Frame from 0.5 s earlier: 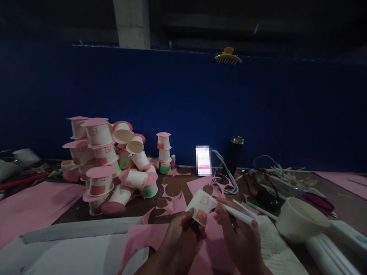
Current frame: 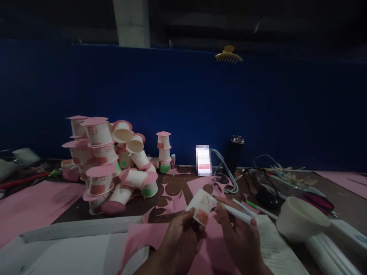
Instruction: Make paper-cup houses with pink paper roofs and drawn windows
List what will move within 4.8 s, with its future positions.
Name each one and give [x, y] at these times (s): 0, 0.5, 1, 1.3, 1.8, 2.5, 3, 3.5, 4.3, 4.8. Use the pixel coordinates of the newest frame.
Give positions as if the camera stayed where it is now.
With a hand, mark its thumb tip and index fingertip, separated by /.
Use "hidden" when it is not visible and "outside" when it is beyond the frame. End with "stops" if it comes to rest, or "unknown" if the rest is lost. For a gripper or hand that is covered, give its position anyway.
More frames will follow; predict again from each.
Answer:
white marker with pink end: [234, 212] [233, 212] [229, 214] [229, 213] [233, 213] [231, 212] [231, 212] [232, 212] [244, 206] [224, 208]
right hand: [219, 207]/[217, 201] [218, 208]/[213, 204] [216, 210]/[211, 207] [216, 211]/[211, 206] [219, 208]/[214, 201] [216, 208]/[212, 207] [218, 208]/[214, 204] [217, 208]/[213, 202] [231, 198]/[226, 194] [213, 200]/[205, 201]

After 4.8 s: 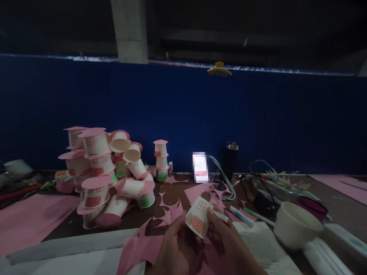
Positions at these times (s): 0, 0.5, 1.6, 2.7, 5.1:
white marker with pink end: [220, 216] [219, 215] [227, 222] [223, 224] [225, 215]
left hand: [191, 214]/[198, 212] [199, 220]/[199, 217] [194, 219]/[197, 219] [194, 217]/[197, 217] [196, 219]/[195, 216]
right hand: [209, 208]/[202, 210] [211, 210]/[210, 201] [214, 218]/[210, 209] [210, 221]/[207, 215] [214, 207]/[214, 199]

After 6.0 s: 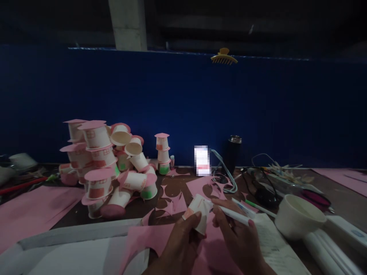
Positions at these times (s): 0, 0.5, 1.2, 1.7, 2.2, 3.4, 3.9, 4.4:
white marker with pink end: [231, 213] [230, 213] [230, 212] [230, 213] [230, 213] [226, 217] [228, 217] [226, 219]
right hand: [218, 209]/[213, 203] [217, 209]/[212, 202] [217, 208]/[211, 204] [216, 208]/[211, 205] [216, 209]/[211, 206] [212, 213]/[208, 212] [213, 212]/[209, 211] [210, 216]/[207, 210]

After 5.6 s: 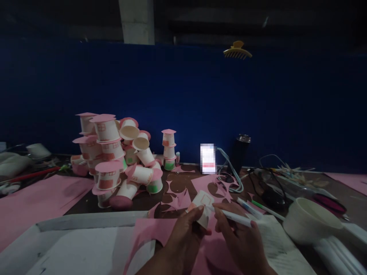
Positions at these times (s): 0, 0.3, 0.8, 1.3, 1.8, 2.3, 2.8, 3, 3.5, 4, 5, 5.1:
white marker with pink end: [234, 217] [233, 216] [234, 216] [241, 214] [240, 213] [239, 214] [237, 214] [236, 215] [233, 216] [234, 216] [237, 215] [237, 215]

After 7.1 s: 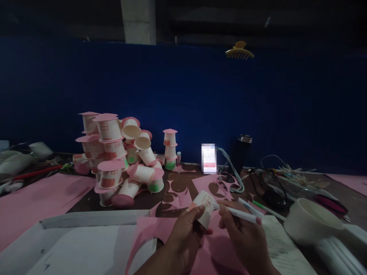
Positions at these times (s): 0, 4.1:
white paper cup with drawn door and windows: [203, 208] [206, 192]
white marker with pink end: [239, 214] [225, 214]
left hand: [203, 205]/[207, 204] [205, 201]/[210, 212]
right hand: [222, 208]/[218, 205] [206, 233]/[209, 213]

